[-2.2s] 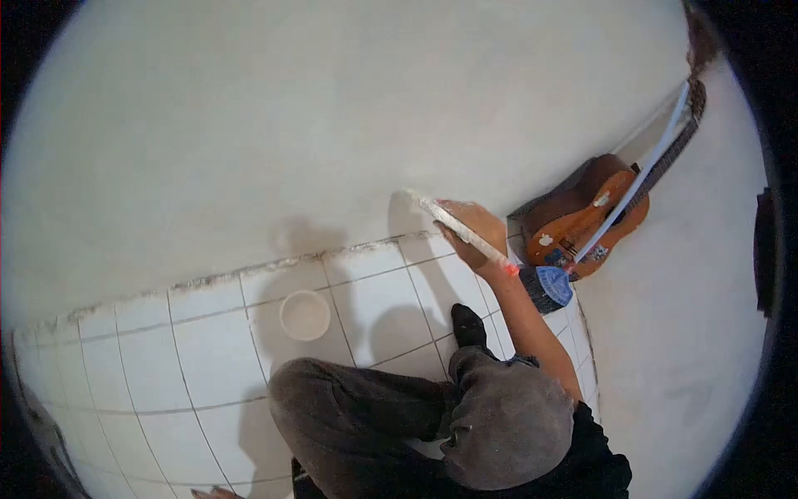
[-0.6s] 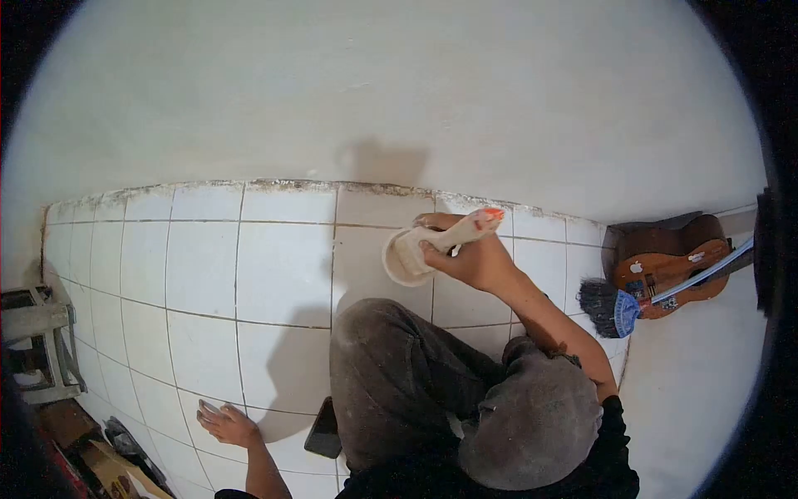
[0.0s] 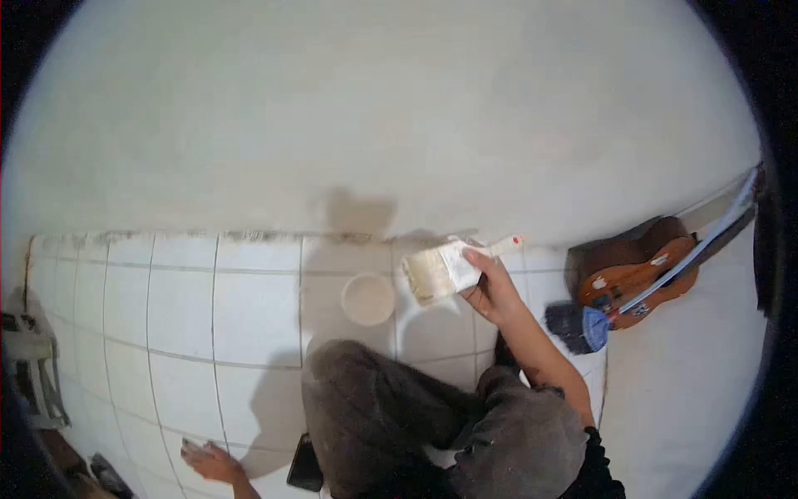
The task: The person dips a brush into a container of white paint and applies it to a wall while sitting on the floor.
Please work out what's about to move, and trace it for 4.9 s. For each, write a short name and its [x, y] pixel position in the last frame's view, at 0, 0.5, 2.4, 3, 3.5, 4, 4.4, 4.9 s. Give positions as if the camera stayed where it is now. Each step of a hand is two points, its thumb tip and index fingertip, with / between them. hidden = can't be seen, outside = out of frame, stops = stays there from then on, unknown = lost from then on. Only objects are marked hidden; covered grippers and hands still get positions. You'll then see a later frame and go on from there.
white paintbrush with red-tipped handle: [459, 263] [696, 123] [576, 144] [548, 146] [548, 123] [592, 90] [533, 136] [536, 150]
right hand: [471, 249]/[457, 244] [660, 128]/[655, 52] [571, 131]/[537, 65] [547, 143]/[510, 91] [550, 118]/[522, 49] [586, 82]/[562, 18] [530, 126]/[503, 64] [528, 133]/[502, 78]

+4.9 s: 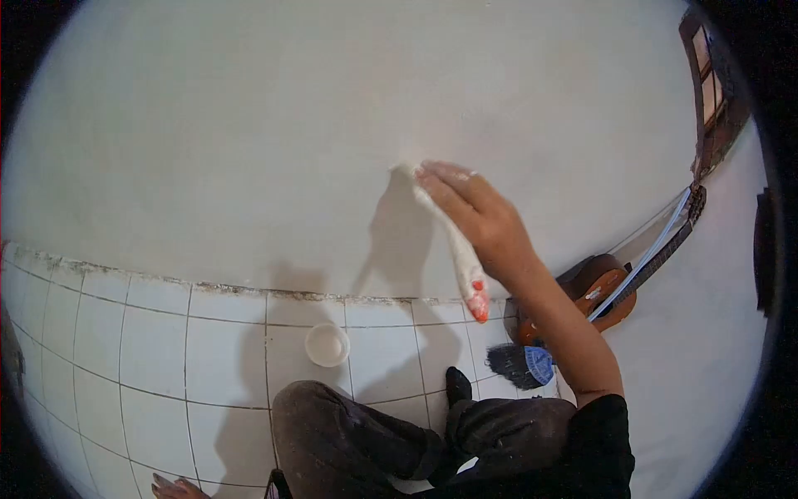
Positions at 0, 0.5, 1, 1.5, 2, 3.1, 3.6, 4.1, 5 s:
white paintbrush with red-tipped handle: [446, 225] [440, 229] [380, 316] [351, 333] [337, 333] [425, 278] [459, 227] [415, 264] [429, 231]
right hand: [443, 213]/[426, 181] [439, 218]/[419, 184] [379, 325]/[359, 306] [341, 343]/[333, 326] [331, 347]/[317, 329] [404, 286]/[401, 257] [452, 224]/[436, 191] [416, 261]/[392, 233] [428, 224]/[406, 196]

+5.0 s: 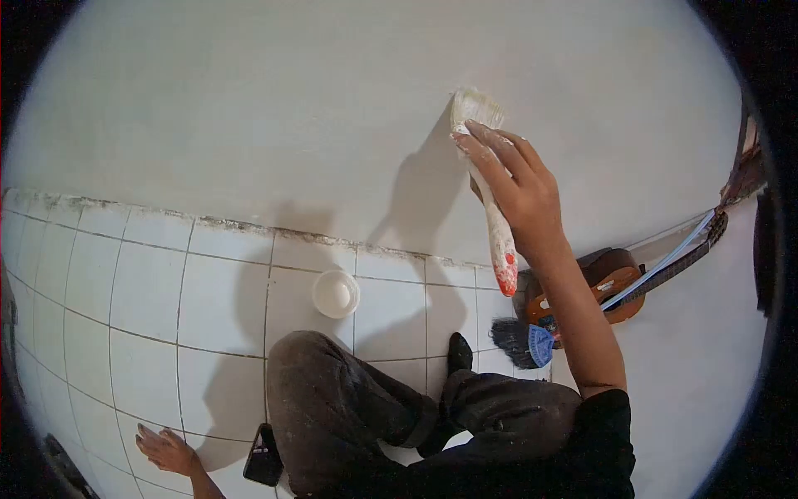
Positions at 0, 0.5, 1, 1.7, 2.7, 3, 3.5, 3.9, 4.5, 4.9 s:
white paintbrush with red-tipped handle: [481, 181] [436, 240] [475, 198] [490, 191] [487, 187] [545, 163] [466, 197] [416, 251] [360, 285] [355, 285]
right hand: [479, 173]/[463, 136] [436, 233]/[415, 206] [469, 188]/[451, 153] [489, 183]/[470, 148] [482, 168]/[459, 135] [532, 139]/[523, 100] [467, 187]/[444, 156] [404, 247]/[385, 217] [345, 295]/[336, 275] [340, 295]/[330, 276]

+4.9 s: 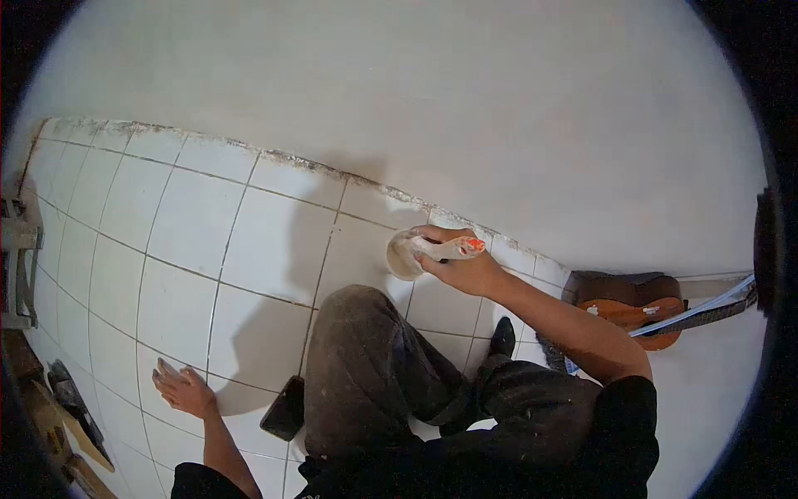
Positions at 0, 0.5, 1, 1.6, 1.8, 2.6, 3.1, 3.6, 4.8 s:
white paintbrush with red-tipped handle: [436, 249] [436, 249] [483, 239] [673, 167] [719, 156] [588, 162] [704, 133] [546, 181] [536, 168]
right hand: [419, 258]/[411, 235] [419, 256]/[416, 236] [476, 236]/[473, 217] [666, 148]/[664, 120] [716, 138]/[726, 115] [576, 148]/[586, 108] [687, 102]/[705, 72] [545, 170]/[540, 128] [531, 160]/[529, 124]

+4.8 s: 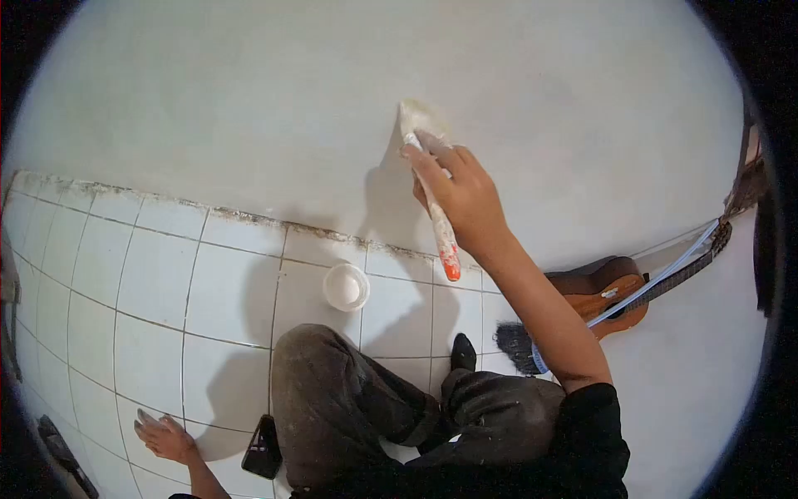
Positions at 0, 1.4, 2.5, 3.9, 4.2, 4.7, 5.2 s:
white paintbrush with red-tipped handle: [429, 187] [369, 275] [435, 230] [491, 174] [444, 195] [438, 210] [584, 135]
right hand: [426, 181]/[413, 151] [351, 282]/[351, 265] [418, 226]/[404, 196] [472, 164]/[468, 127] [436, 190]/[422, 161] [433, 203]/[414, 177] [562, 103]/[577, 79]

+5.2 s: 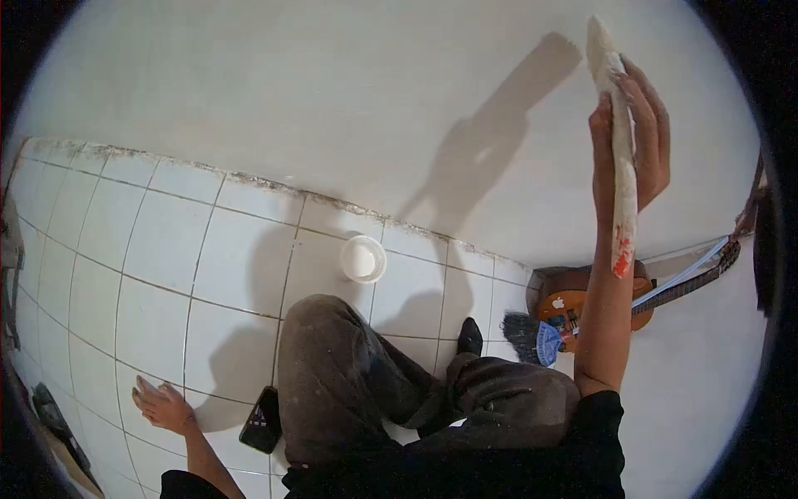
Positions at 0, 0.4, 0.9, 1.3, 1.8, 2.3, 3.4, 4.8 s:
white paintbrush with red-tipped handle: [618, 125] [486, 169] [483, 185] [594, 148] [401, 245] [398, 239] [392, 250] [594, 74]
right hand: [599, 93]/[615, 72] [480, 165]/[469, 131] [480, 180]/[466, 151] [578, 118]/[588, 91] [380, 246]/[384, 231] [381, 238]/[381, 229] [373, 252]/[374, 237] [573, 43]/[593, 26]

